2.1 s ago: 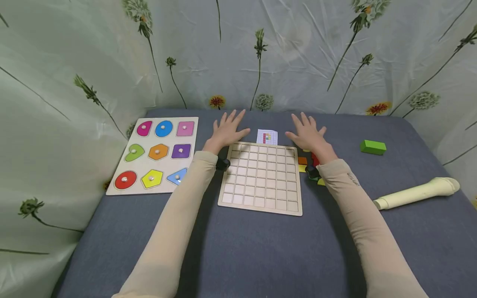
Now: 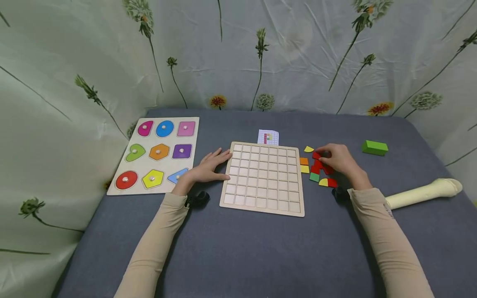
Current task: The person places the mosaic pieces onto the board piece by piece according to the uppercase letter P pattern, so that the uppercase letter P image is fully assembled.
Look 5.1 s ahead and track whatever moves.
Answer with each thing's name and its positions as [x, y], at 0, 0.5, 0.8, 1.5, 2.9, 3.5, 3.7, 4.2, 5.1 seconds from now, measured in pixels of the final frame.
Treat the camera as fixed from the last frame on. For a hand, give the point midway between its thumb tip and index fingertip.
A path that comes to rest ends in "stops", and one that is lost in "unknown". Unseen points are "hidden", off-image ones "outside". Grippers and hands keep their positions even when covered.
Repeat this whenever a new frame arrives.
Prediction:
red square tile: [316, 155] [315, 154] [313, 153] [299, 152] [264, 157] [256, 157] stops
right hand: [318, 155] [316, 155] [314, 153] [298, 152] [262, 158] [255, 156] [254, 157] [271, 154] [312, 159]

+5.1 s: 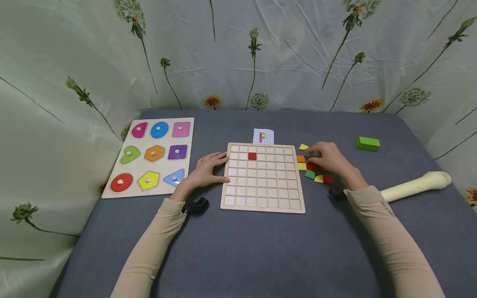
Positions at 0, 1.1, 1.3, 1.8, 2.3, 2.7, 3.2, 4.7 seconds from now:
red square tile: hidden [313, 160] [312, 158] [302, 158] [286, 159] [274, 161] [261, 164] [252, 163]
right hand: [307, 157] [314, 161] [313, 160] [303, 159] [287, 160] [274, 162] [260, 165] [262, 162]

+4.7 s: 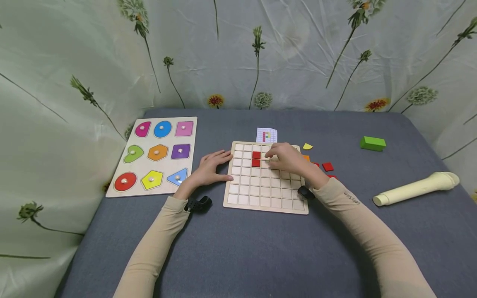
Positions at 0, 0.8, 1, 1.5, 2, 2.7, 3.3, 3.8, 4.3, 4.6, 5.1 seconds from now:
red square tile: [328, 166] [328, 166] [328, 166] [328, 166] [327, 166] [318, 163] [305, 167] [290, 167] [277, 169] [268, 170] [259, 171]
right hand: [265, 162] [297, 161] [303, 162] [320, 165] [328, 168] [318, 166] [305, 168] [290, 169] [275, 171] [267, 171] [259, 172]

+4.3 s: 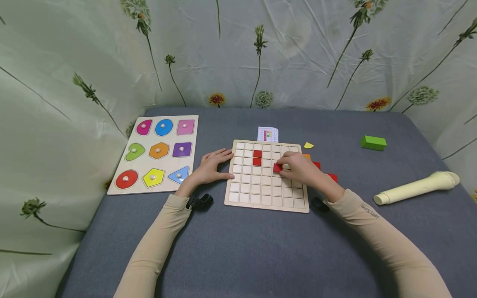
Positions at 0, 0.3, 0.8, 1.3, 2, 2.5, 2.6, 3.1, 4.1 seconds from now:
red square tile: [278, 168] [269, 168] [260, 170] [256, 170] stops
right hand: [276, 170] [268, 170] [260, 170] [255, 172] [275, 165] [294, 163] [297, 163] [311, 165] [312, 163]

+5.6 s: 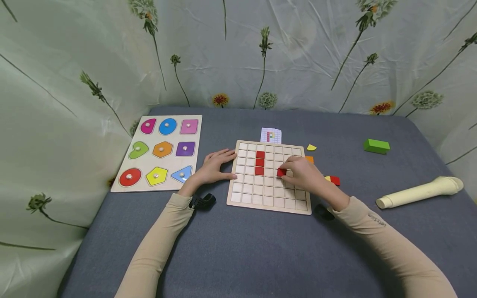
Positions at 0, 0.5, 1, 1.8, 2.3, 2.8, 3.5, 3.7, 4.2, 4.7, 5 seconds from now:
red square tile: [281, 173] [270, 176] [262, 179] stops
right hand: [279, 175] [267, 178] [261, 181] [258, 181] [273, 178] [295, 174] [322, 175] [327, 176] [334, 182] [334, 182] [329, 181]

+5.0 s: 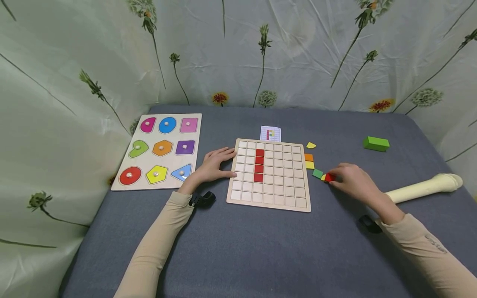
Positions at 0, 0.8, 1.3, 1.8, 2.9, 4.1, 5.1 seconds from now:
red square tile: [329, 178] [308, 179] [295, 181] [283, 182] [262, 187] [258, 187] [258, 187]
right hand: [329, 179] [307, 181] [294, 185] [280, 185] [260, 189] [268, 181] [302, 162]

